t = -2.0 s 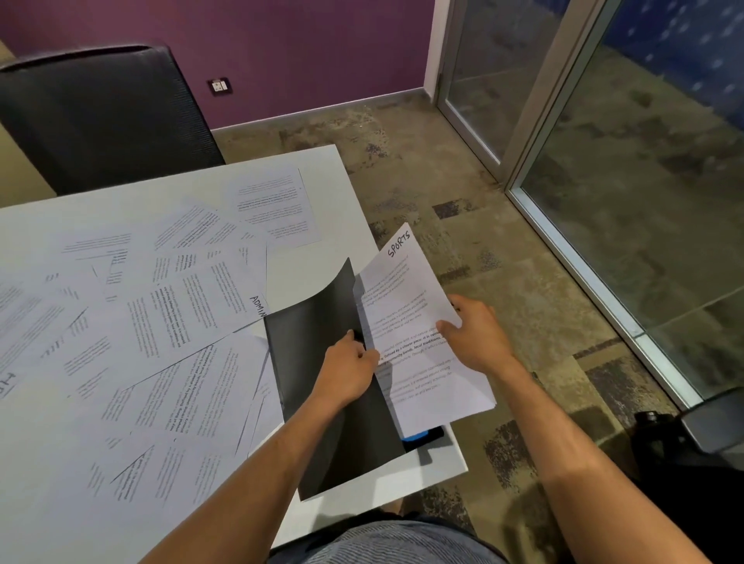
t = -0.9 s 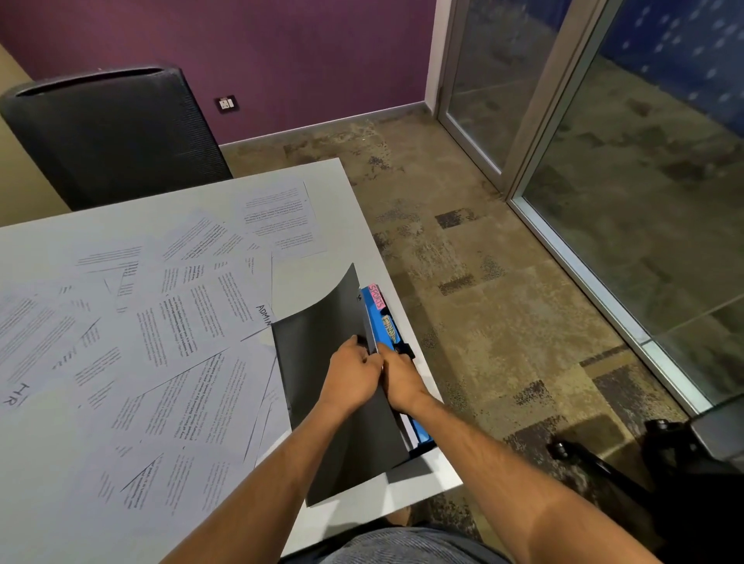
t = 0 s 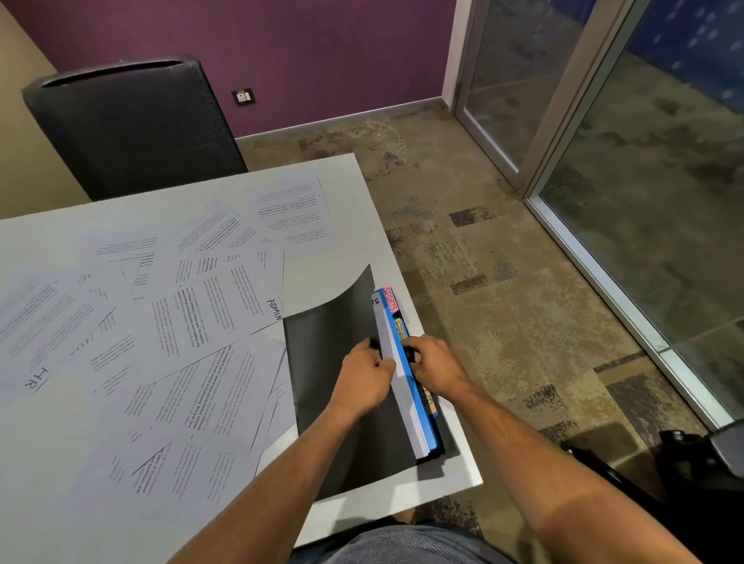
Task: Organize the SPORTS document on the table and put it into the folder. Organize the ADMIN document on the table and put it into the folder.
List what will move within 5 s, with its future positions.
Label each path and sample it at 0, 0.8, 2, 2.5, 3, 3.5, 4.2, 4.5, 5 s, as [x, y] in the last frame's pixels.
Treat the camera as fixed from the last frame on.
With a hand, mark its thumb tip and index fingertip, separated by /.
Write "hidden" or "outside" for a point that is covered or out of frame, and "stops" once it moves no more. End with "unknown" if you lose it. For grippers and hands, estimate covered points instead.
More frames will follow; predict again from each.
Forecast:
stack of ADMIN papers: [174, 474] [174, 474] [152, 480] [131, 489] [96, 489] outside outside [68, 427] [203, 404]
left hand: [394, 353]/[389, 350] [400, 385]/[403, 390] [187, 469]/[159, 470] [140, 477]/[98, 511] [108, 469]/[105, 468] outside outside [30, 417]/[37, 428] [152, 373]/[151, 371]
right hand: [411, 363]/[399, 342] [432, 357]/[424, 341] [260, 446]/[260, 404] [252, 468]/[246, 422] [268, 442]/[249, 417] [246, 432]/[238, 448] [101, 447]/[118, 424] [159, 427]/[173, 404] [263, 413]/[267, 394]

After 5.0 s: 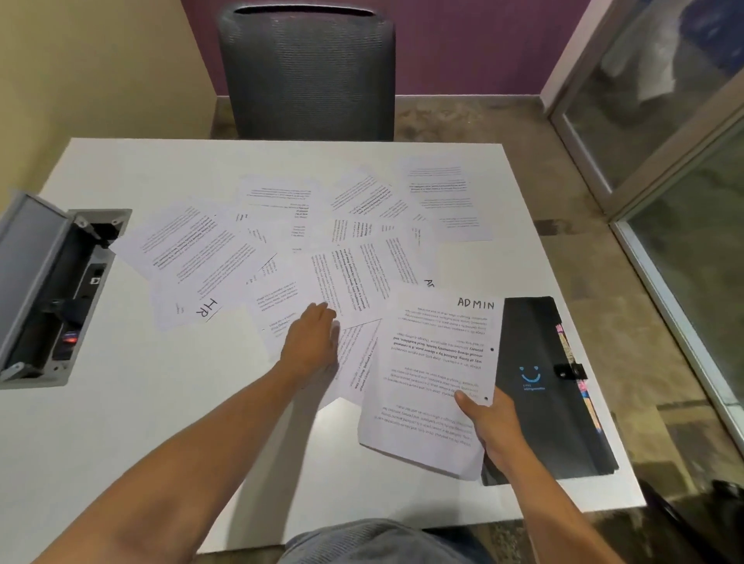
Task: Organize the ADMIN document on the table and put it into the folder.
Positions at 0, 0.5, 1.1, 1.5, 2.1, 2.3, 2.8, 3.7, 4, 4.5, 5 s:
stack of ADMIN papers: [432, 378] [440, 378] [452, 371] [431, 384] [406, 376] [412, 378] [431, 388] [446, 376] [449, 356] [442, 386] [401, 385]
ADMIN sheet: [363, 277] [366, 274] [374, 271] [371, 315] [400, 357] [407, 364] [429, 377] [446, 370] [449, 350] [435, 263] hidden
ADMIN sheet: [355, 361] [355, 361] [355, 361] [355, 361] [355, 361] [355, 361] [344, 345] [333, 327] [337, 333] [403, 347] [387, 378]
left hand: [331, 330]/[328, 327] [323, 339]/[327, 330] [324, 324]/[325, 309] [377, 375]/[378, 365] [426, 413]/[417, 412] [358, 371]/[348, 364] [337, 384]/[299, 371] [297, 340]/[288, 338] [327, 349]/[325, 346] [392, 314]/[386, 301] [347, 288]/[340, 289]
right hand: [456, 395]/[458, 377] [462, 394]/[465, 382] [471, 392]/[475, 382] [442, 390]/[440, 378] [426, 398]/[427, 374] [439, 402]/[440, 380] [460, 417]/[461, 398] [480, 404]/[479, 384] [476, 387]/[478, 368] [456, 379]/[455, 364] [444, 402]/[436, 382]

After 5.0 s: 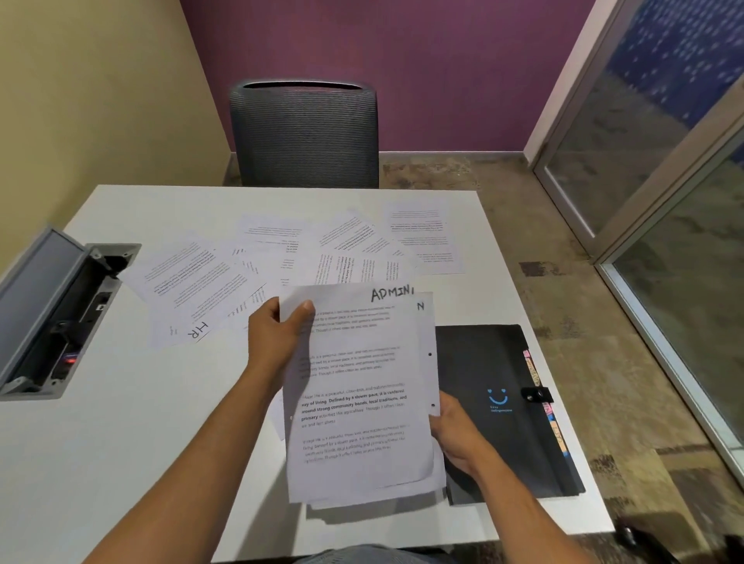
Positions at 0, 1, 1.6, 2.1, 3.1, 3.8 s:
stack of ADMIN papers: [360, 393] [371, 432] [451, 398] [475, 402] [456, 386] [424, 402]
HR sheet: [364, 452] [364, 452] [364, 452] [376, 381] [345, 447] [331, 434]
left hand: [312, 302]/[307, 303] [335, 407]/[333, 390] [364, 449]/[359, 425] [357, 456]/[364, 439] [281, 449]/[302, 440] [300, 459]/[310, 449]
right hand: [403, 412]/[398, 394] [428, 395]/[402, 410] [473, 422]/[474, 406] [496, 424]/[500, 407] [479, 408]/[481, 388] [447, 417]/[447, 396]

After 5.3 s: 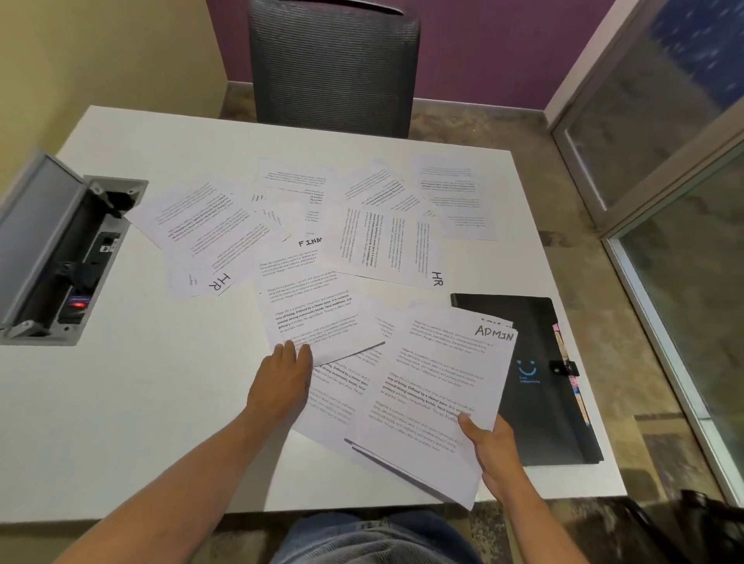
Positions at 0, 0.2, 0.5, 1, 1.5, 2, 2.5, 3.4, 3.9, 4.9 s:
stack of ADMIN papers: [434, 398] [443, 391] [455, 375] [492, 353] [510, 329] [451, 339] [394, 340] [336, 330] [331, 331] [368, 322]
FINANCE sheet: [312, 302] [315, 304] [309, 302] [344, 353] [354, 358] [331, 323] stops
HR papers: [203, 230] [203, 230] [203, 230] [203, 230] [203, 230] [203, 230] [203, 230] [210, 228] [212, 233] [235, 299]
left hand: [300, 371]/[298, 365] [290, 385]/[297, 358] [282, 389]/[296, 355] [327, 425]/[334, 426] [316, 446]/[336, 428] [326, 433]/[342, 424] [281, 372]/[279, 371] [245, 279]/[228, 259] [234, 276]/[227, 260] [215, 370]/[228, 345]
right hand: [459, 418]/[461, 401] [467, 408]/[469, 392] [479, 391]/[481, 376] [506, 370]/[510, 355] [524, 357]/[526, 338] [477, 355]/[471, 339] [417, 347]/[414, 338] [358, 346]/[364, 330] [353, 344]/[359, 329] [384, 339]/[393, 323]

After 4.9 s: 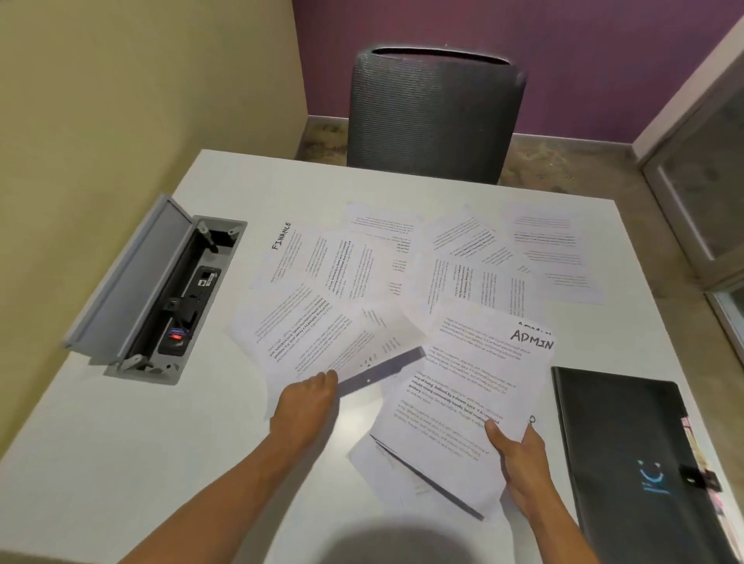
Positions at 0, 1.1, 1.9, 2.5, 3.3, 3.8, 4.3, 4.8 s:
stack of ADMIN papers: [465, 398] [490, 423] [511, 382] [511, 354] [517, 355] [508, 383] [521, 388] [521, 409]
HR papers: [312, 340] [298, 366] [337, 417] stops
FINANCE sheet: [325, 262] [325, 262] [337, 253] [342, 250] [344, 311] [332, 345] [309, 355] [305, 356]
printed sheet: [384, 236] [384, 236] [384, 236] [383, 234] [377, 276] [380, 301] stops
left hand: [303, 432]/[318, 408] [353, 424]/[326, 444] [381, 319]/[367, 302] [366, 296]/[367, 279] [344, 353]/[353, 349] [344, 391]/[340, 397] [308, 422]/[311, 428] [321, 426]/[326, 435]
right hand: [486, 423]/[493, 402] [513, 448]/[519, 424] [531, 411]/[532, 397] [523, 381]/[528, 362] [530, 385]/[532, 368] [527, 407]/[527, 386] [543, 416]/[545, 394] [543, 433]/[547, 412]

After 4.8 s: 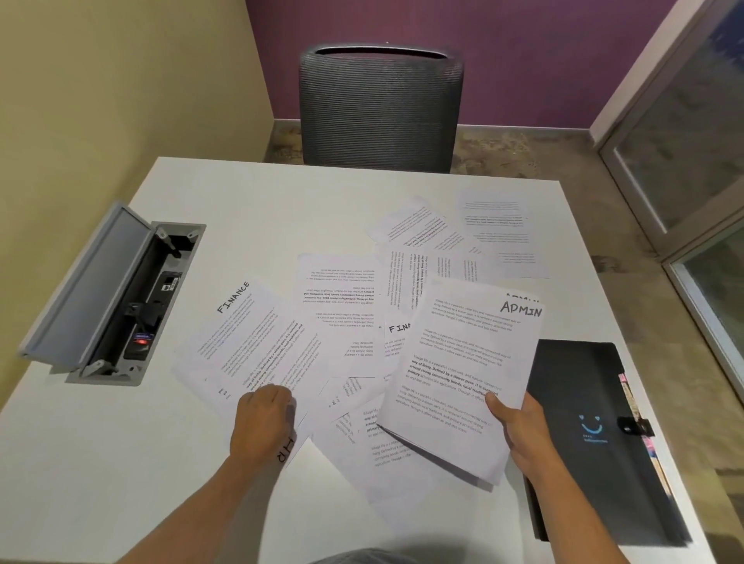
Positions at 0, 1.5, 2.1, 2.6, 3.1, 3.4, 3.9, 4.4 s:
stack of ADMIN papers: [463, 374] [445, 336] [423, 326] [424, 322] [418, 329] [417, 330] [415, 322] [414, 321]
HR sheet: [500, 233] [500, 233] [500, 229] [538, 245] [530, 268] [527, 260] stops
left hand: [281, 410]/[284, 416] [428, 320]/[410, 303] [403, 313]/[390, 296] [402, 308]/[390, 290] [399, 315]/[381, 298] [394, 318]/[378, 302] [393, 313]/[378, 296] [394, 312]/[382, 296]
right hand: [479, 394]/[487, 376] [537, 284]/[541, 287] [517, 271]/[537, 267] [568, 270]/[573, 263] [559, 295]/[572, 291] [546, 294]/[597, 287] [491, 262]/[512, 250] [471, 264]/[490, 245]

